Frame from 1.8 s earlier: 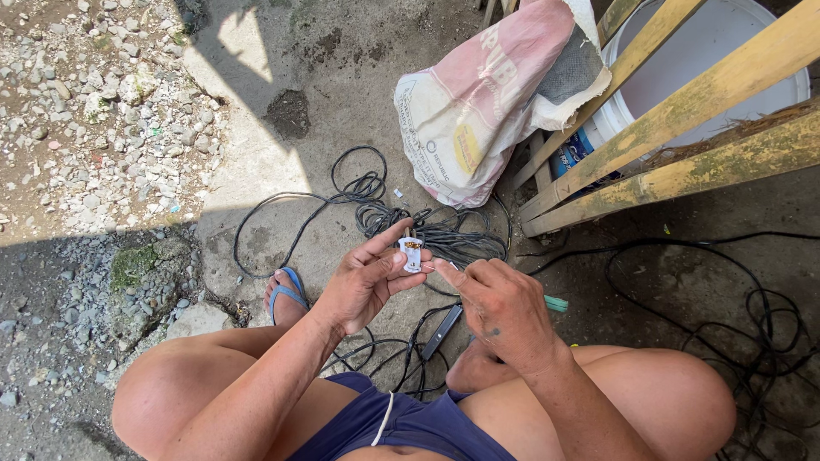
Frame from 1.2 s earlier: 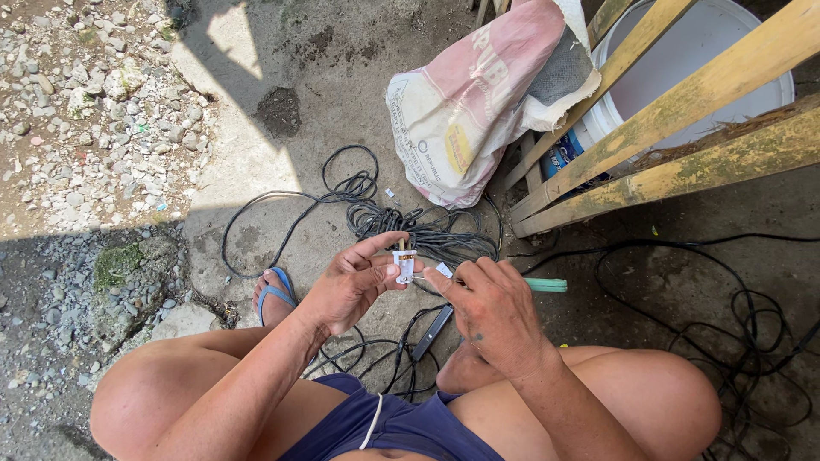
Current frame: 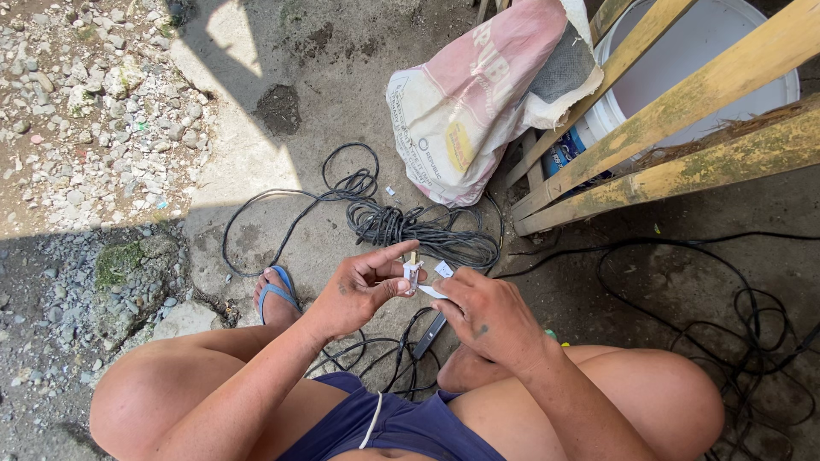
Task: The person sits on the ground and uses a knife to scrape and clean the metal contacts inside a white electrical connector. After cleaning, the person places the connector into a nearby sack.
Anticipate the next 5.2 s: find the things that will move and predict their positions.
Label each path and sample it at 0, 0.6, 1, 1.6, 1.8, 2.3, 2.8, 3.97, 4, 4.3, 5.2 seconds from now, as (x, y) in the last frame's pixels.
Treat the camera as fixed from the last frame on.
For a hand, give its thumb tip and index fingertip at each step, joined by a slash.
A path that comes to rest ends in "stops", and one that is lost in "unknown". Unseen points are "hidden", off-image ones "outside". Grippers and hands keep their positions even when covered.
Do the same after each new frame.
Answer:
white electrical plug body with metal prongs: (411, 274) (407, 273) (406, 271) (413, 287) (412, 291) (407, 286) (406, 287) (411, 283) (412, 283) (411, 288) (405, 283)
knife with green handle: (548, 334) (499, 367) (522, 333) (531, 341) (498, 360) (533, 340) (528, 333) (530, 311) (531, 311) (532, 310) (528, 325)
left hand: (406, 285)/(417, 244) (402, 284)/(414, 249) (404, 288)/(415, 257) (410, 301)/(422, 276) (407, 304)/(421, 280) (404, 302)/(416, 266) (402, 299)/(413, 274) (406, 287)/(418, 255) (406, 287)/(419, 255) (406, 293)/(417, 263) (403, 287)/(413, 259)
right hand: (437, 309)/(438, 290) (426, 299)/(423, 309) (425, 297)/(429, 291) (435, 312)/(435, 302) (426, 304)/(423, 315) (425, 317)/(425, 305) (429, 316)/(423, 304) (431, 315)/(425, 292) (430, 315)/(424, 293) (436, 317)/(425, 300) (430, 316)/(418, 290)

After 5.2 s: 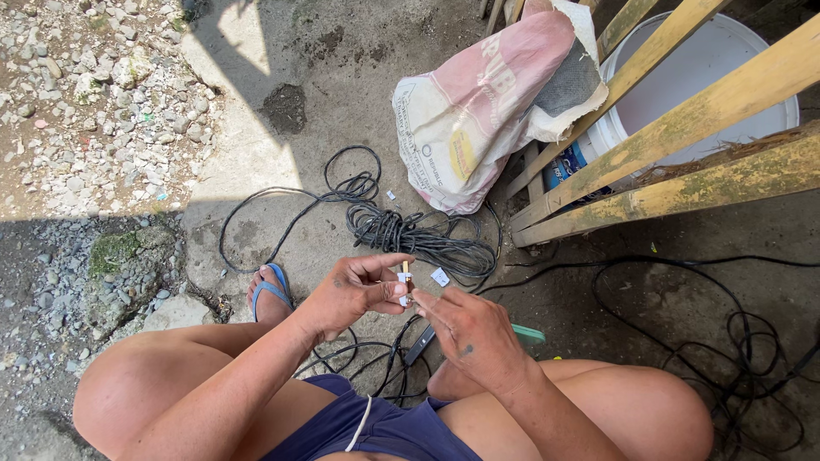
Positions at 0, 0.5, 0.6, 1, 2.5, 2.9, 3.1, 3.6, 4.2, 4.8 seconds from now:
white electrical plug body with metal prongs: (405, 284) (407, 290) (406, 292) (404, 291) (410, 287) (410, 294) (414, 293) (408, 297) (410, 305) (407, 288)
knife with green handle: (525, 332) (528, 349) (524, 330) (528, 336) (421, 312) (470, 354) (503, 383) (424, 320) (526, 330) (422, 315)
left hand: (403, 289)/(413, 261) (404, 300)/(416, 269) (403, 299)/(415, 268) (400, 299)/(412, 267) (408, 303)/(417, 273) (408, 311)/(420, 281) (411, 309)/(424, 282) (403, 296)/(415, 272) (403, 302)/(419, 281) (408, 302)/(417, 273)
right hand: (429, 319)/(417, 292) (428, 326)/(422, 310) (428, 325)/(421, 308) (424, 323)/(433, 314) (420, 324)/(418, 323) (425, 329)/(427, 324) (421, 326)/(419, 342) (423, 333)/(421, 313) (433, 336)/(419, 313) (420, 321)/(417, 327)

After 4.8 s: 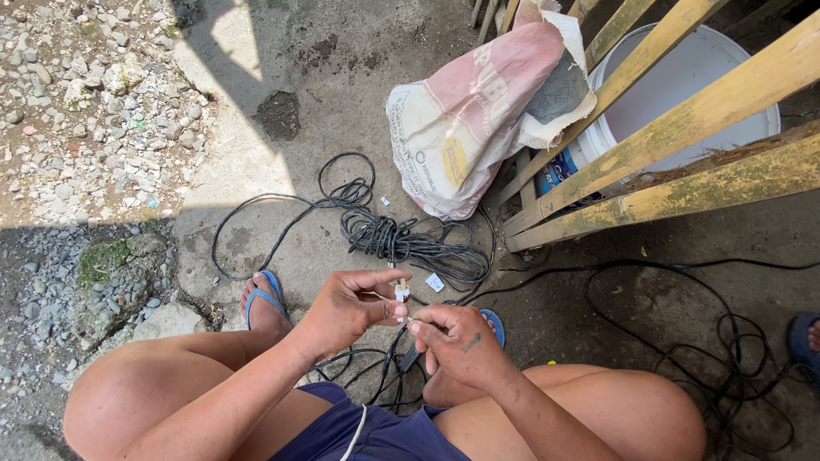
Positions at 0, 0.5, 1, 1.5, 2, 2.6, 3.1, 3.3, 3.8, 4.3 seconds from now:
white electrical plug body with metal prongs: (401, 295) (398, 289) (403, 296) (403, 301) (404, 303) (408, 296) (397, 295) (403, 297) (412, 304) (386, 272)
knife with green handle: (416, 321) (448, 315) (511, 327) (517, 323) (515, 326) (519, 365) (445, 318) (421, 295) (468, 386) hidden
left hand: (402, 309)/(410, 279) (394, 289)/(401, 264) (393, 290)/(409, 271) (397, 294)/(416, 275) (397, 294)/(416, 279) (404, 311)/(415, 284) (393, 296)/(401, 269) (398, 301)/(407, 277) (412, 321)/(419, 289) (373, 266)/(388, 244)
right hand: (414, 327)/(411, 333) (429, 314)/(424, 307) (420, 318)/(412, 296) (425, 325)/(416, 300) (420, 328)/(410, 302) (414, 334)/(410, 328) (420, 316)/(421, 307) (419, 319)/(418, 311) (418, 311)/(423, 319) (432, 304)/(424, 267)

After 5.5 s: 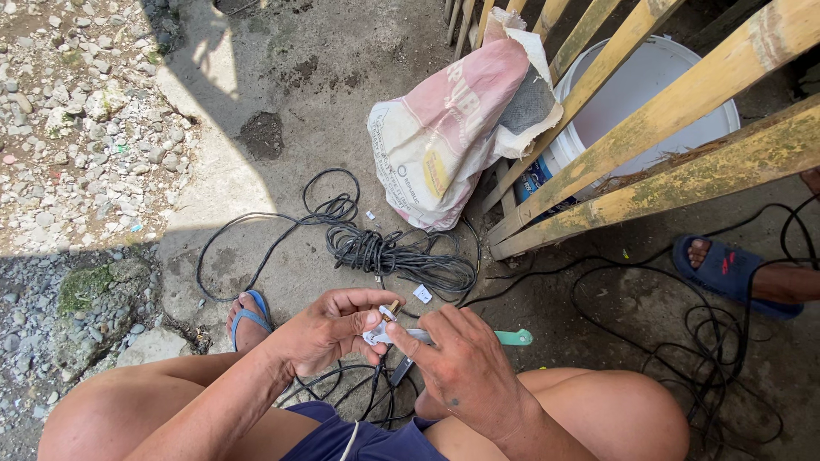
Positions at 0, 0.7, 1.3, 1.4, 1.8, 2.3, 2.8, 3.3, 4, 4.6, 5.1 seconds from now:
white electrical plug body with metal prongs: (381, 325) (383, 324) (377, 316) (377, 317) (375, 314) (370, 306) (371, 313) (365, 302) (371, 313) (367, 306) (365, 306)
knife with green handle: (505, 337) (506, 334) (515, 348) (513, 348) (511, 347) (495, 365) (442, 421) (500, 353) (492, 335) (388, 331) (393, 338)
left hand: (375, 315)/(400, 302) (372, 319)/(386, 304) (366, 314)/(381, 297) (366, 315)/(380, 296) (364, 312)/(375, 297) (369, 319)/(373, 303) (370, 329)/(376, 313) (357, 297)/(370, 286) (362, 302)/(378, 296) (366, 304)/(374, 293) (361, 307)/(373, 291)
right hand: (422, 356)/(390, 324) (418, 350)/(391, 328) (424, 354)/(395, 321) (424, 354)/(395, 321) (421, 353)/(392, 322) (400, 345)/(395, 333) (392, 341)/(378, 357) (402, 340)/(391, 322) (398, 344)/(384, 314) (396, 343)/(383, 323) (387, 345)/(378, 342)

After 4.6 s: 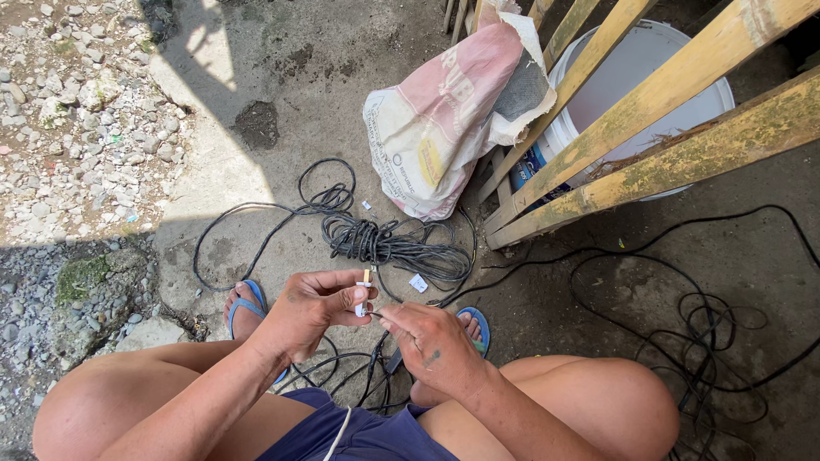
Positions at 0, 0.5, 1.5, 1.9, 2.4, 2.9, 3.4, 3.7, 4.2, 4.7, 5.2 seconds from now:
white electrical plug body with metal prongs: (363, 293) (360, 292) (369, 299) (364, 297) (365, 292) (341, 251) (384, 246) hidden hidden hidden hidden
knife with green handle: (382, 316) (387, 324) (488, 329) (485, 332) (394, 328) (432, 396) hidden hidden hidden (528, 390) (444, 246)
white plastic plug cover: (418, 283) (418, 283) (418, 283) (418, 283) (418, 283) (418, 283) (418, 283) (418, 283) (418, 283) (422, 266) (408, 246)
left hand: (361, 291)/(369, 280) (356, 293)/(368, 278) (358, 288)/(373, 283) (357, 292)/(369, 280) (361, 296)/(370, 280) (336, 251)/(341, 236) (389, 240)/(391, 227) (407, 266)/(402, 262) (404, 286)/(413, 275) (404, 272)/(413, 264) (388, 269)/(391, 251)
right hand: (390, 328)/(377, 309) (382, 331)/(373, 328) (390, 328)/(378, 295) (398, 332)/(378, 297) (385, 330)/(377, 313) (443, 352)/(420, 344) (491, 385)/(480, 363) (584, 349)/(574, 336) (602, 335)/(594, 332) (533, 353)/(531, 354) (418, 258)/(416, 247)

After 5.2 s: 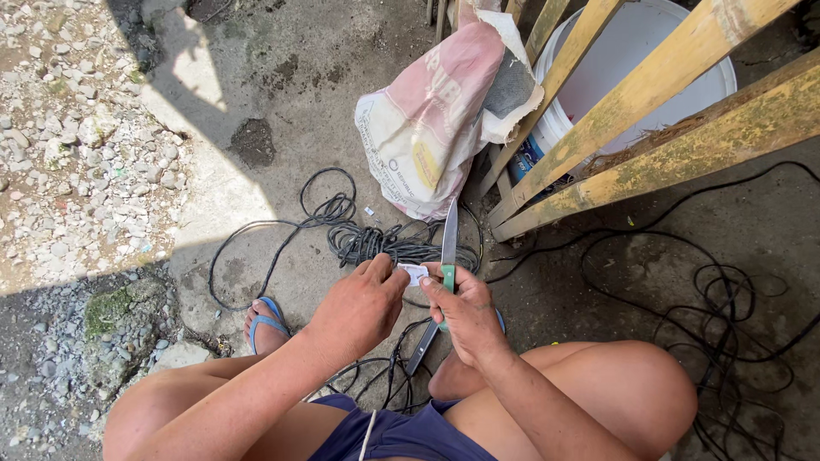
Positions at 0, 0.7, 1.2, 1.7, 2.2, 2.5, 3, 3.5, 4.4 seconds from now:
white electrical plug body with metal prongs: hidden (351, 279) (359, 270) (354, 279) (360, 281) (364, 277) (372, 260) stops
knife with green handle: (448, 269) (415, 247) (419, 244) (421, 248) (422, 251) (420, 259) (432, 262) (436, 258) (442, 264)
white plastic plug cover: (414, 274) (386, 258) (379, 257) (379, 262) (378, 269) (378, 268) (389, 268) stops
left hand: (397, 300)/(398, 283) (381, 273)/(379, 255) (357, 253)/(370, 262) (353, 250)/(384, 258) (351, 257)/(378, 252) (353, 260)/(366, 240) (353, 264)/(363, 236) (366, 280)/(372, 250) (356, 266)/(370, 261)
right hand: (425, 284)/(422, 272) (400, 256)/(389, 246) (400, 254)/(389, 247) (395, 258)/(391, 250) (392, 271)/(393, 262) (390, 275)/(388, 265) (408, 272)/(398, 266) (413, 271)/(402, 263) (407, 277)/(404, 267)

